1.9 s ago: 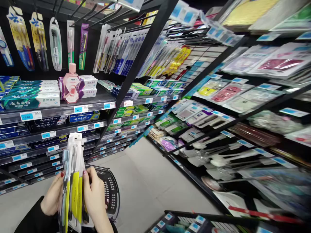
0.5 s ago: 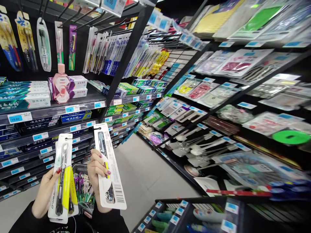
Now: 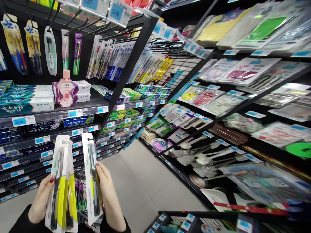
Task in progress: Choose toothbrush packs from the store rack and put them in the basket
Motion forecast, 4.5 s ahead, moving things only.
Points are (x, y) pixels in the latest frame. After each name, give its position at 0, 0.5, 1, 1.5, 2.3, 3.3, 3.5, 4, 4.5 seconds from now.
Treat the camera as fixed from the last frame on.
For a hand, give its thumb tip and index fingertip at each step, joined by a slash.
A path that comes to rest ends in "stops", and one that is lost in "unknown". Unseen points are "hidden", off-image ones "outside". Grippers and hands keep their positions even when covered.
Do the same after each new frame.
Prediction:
bunch of white and yellow toothbrush packs: (62, 185) (68, 186) (68, 185) (67, 182) (64, 179) (62, 188) (62, 190) (61, 194) (64, 194)
blue-gray toothbrush pack: (96, 181) (81, 187) (81, 186) (80, 183) hidden hidden hidden hidden hidden
black toothbrush pack: hidden hidden hidden hidden hidden (103, 180) (103, 180) (90, 177) hidden
dark gray toothbrush pack: hidden hidden hidden hidden (64, 179) (57, 193) (57, 195) (55, 199) (58, 198)
left hand: (55, 178)/(56, 174) (58, 176)/(58, 175) (61, 173)/(65, 170) (57, 171)/(60, 172) (63, 171)/(67, 169) (61, 178)/(63, 173) (61, 179)/(62, 173) (59, 180)/(52, 160) (61, 179)/(56, 161)

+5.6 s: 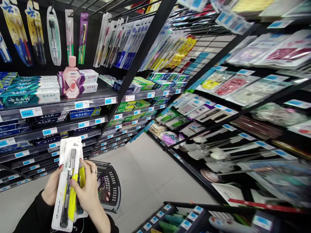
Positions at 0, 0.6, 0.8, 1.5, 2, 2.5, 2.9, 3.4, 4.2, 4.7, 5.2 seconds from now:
bunch of white and yellow toothbrush packs: (71, 183) (74, 182) (73, 181) (74, 184) (67, 184) (67, 184) (67, 183) (74, 186) (67, 174) (69, 185) (73, 185)
blue-gray toothbrush pack: hidden hidden hidden hidden (71, 183) (71, 183) (71, 184) (76, 186) (67, 174) (63, 186) (69, 187)
dark gray toothbrush pack: (68, 185) (73, 186) (77, 181) (82, 179) (112, 176) (118, 175) (100, 171) (89, 181) hidden hidden hidden
gold toothbrush pack: hidden hidden hidden (70, 181) (62, 186) (62, 186) (62, 185) (67, 188) (84, 177) (114, 175) (99, 173)
left hand: (67, 166)/(78, 164) (72, 164)/(82, 165) (75, 168)/(80, 165) (73, 176)/(83, 171) (65, 169)/(74, 160) (65, 169)/(75, 160) (65, 169)/(74, 160) (69, 176)/(79, 167) (66, 166)/(69, 162) (64, 168)/(70, 166) (66, 176)/(70, 173)
right hand: (72, 178)/(80, 159) (81, 173)/(80, 170) (86, 172)/(86, 169) (91, 167)/(89, 164) (103, 164)/(107, 167) (109, 160)/(105, 167) (104, 159)/(105, 166) (90, 163)/(92, 171) (90, 169)/(88, 171) (107, 164)/(104, 160) (96, 159)/(93, 164)

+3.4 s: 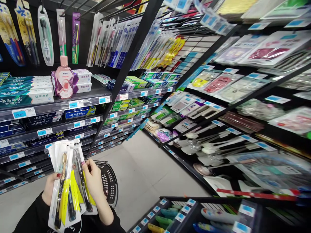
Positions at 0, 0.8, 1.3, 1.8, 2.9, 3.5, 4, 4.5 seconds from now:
bunch of white and yellow toothbrush packs: (68, 185) (61, 173) (63, 184) (67, 184) (73, 185) (73, 187) (71, 185) (66, 180)
blue-gray toothbrush pack: (70, 185) (62, 173) (58, 186) (63, 186) (70, 189) (70, 192) (70, 188) (66, 182)
dark gray toothbrush pack: (84, 179) hidden hidden hidden hidden hidden (85, 180) (107, 182)
gold toothbrush pack: (62, 188) (78, 176) (108, 172) (93, 171) (82, 180) (79, 176) (76, 172) (73, 168)
left hand: (64, 176)/(74, 166) (61, 166)/(64, 161) (58, 168)/(64, 166) (61, 176)/(64, 172) (72, 177)/(76, 173) (72, 177)/(76, 175) (71, 174)/(76, 171) (63, 167)/(68, 161)
right hand: (84, 161)/(86, 169) (83, 168)/(82, 169) (101, 162)/(98, 159) (90, 158)/(87, 162) (87, 164)/(81, 168) (84, 169)/(85, 159) (89, 166)/(90, 166) (103, 163)/(104, 161)

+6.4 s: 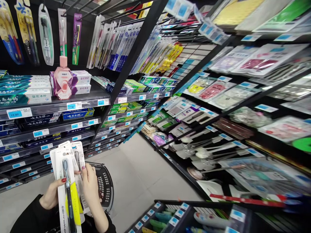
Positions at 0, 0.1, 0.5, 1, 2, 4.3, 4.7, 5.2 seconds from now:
bunch of white and yellow toothbrush packs: (68, 190) (67, 190) (67, 182) (62, 180) (71, 181) (68, 170) (69, 172) (73, 172)
blue-gray toothbrush pack: (69, 194) (69, 194) (70, 191) (96, 181) hidden (79, 158) (79, 161) (81, 163)
dark gray toothbrush pack: (81, 177) (81, 177) hidden hidden hidden (97, 175) (101, 166) (91, 168)
left hand: (67, 177)/(75, 171) (68, 178)/(76, 172) (68, 172)/(73, 169) (62, 167)/(66, 166) (68, 171)/(74, 164) (70, 170)/(66, 154) (70, 169)/(62, 154) (74, 172)/(72, 160)
right hand: (85, 167)/(80, 170) (84, 167)/(80, 169) (63, 193)/(73, 171) (98, 169)/(82, 164) (86, 168)/(79, 164) (100, 172)/(87, 171) (100, 171)/(96, 160) (92, 169)/(92, 158)

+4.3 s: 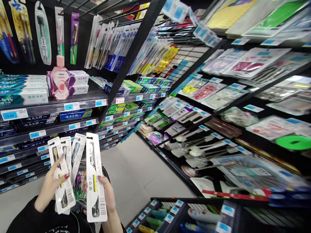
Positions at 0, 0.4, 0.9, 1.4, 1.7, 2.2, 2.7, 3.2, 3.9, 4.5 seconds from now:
bunch of white and yellow toothbrush packs: (65, 172) (67, 174) (70, 174) (69, 175) (71, 178) (70, 182) (70, 179) (64, 176) (64, 178) (62, 180)
blue-gray toothbrush pack: (77, 160) (77, 162) (79, 165) (77, 166) (80, 171) (78, 174) (75, 171) (69, 168) (70, 170) (68, 172)
dark gray toothbrush pack: (95, 177) (99, 167) (89, 169) hidden hidden hidden hidden hidden hidden hidden
gold toothbrush pack: (60, 175) (61, 176) (65, 177) (64, 178) (69, 180) (68, 182) (70, 173) (96, 163) (98, 168) (103, 167)
gray toothbrush pack: hidden hidden hidden hidden hidden (69, 185) (66, 185) (61, 179) (60, 180) (59, 184)
left hand: (68, 172)/(63, 155) (68, 171)/(59, 155) (72, 174)/(70, 162) (72, 174)/(71, 163) (71, 174)/(72, 165) (71, 180)/(75, 177) (67, 176)/(70, 168) (64, 171)/(61, 161) (64, 173)/(63, 162) (63, 177)/(63, 164)
right hand: (98, 174)/(84, 173) (97, 172)/(94, 161) (90, 170)/(90, 160) (83, 171)/(81, 162) (78, 172)/(76, 166) (85, 170)/(85, 166) (74, 186)/(80, 186) (92, 179)/(95, 166) (98, 184)/(91, 168) (104, 175)/(94, 166)

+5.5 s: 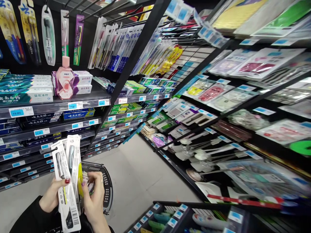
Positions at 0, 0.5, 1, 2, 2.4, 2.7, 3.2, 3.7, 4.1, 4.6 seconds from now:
bunch of white and yellow toothbrush packs: (68, 182) (69, 179) (66, 174) (68, 174) (75, 177) (78, 180) (78, 179) (75, 178) (76, 179) (77, 176)
blue-gray toothbrush pack: (73, 173) (72, 172) (67, 172) (68, 175) (73, 178) (80, 180) (80, 179) (113, 182) (115, 171) (90, 173)
gray toothbrush pack: (66, 186) (69, 181) (95, 173) (102, 173) (93, 180) hidden hidden hidden hidden hidden
left hand: (70, 178)/(72, 165) (62, 168)/(70, 164) (70, 171)/(67, 160) (71, 176)/(68, 163) (75, 178)/(71, 168) (77, 184)/(78, 173) (78, 179)/(79, 170) (73, 169)/(73, 169) (74, 169)/(74, 170) (74, 171)/(75, 169)
right hand: (82, 180)/(83, 178) (73, 184)/(76, 189) (97, 176)/(93, 167) (104, 166)/(97, 165) (91, 169)/(93, 170) (85, 172)/(86, 167) (88, 173)/(84, 168) (116, 167)/(107, 162) (120, 162)/(109, 160) (91, 170)/(91, 162)

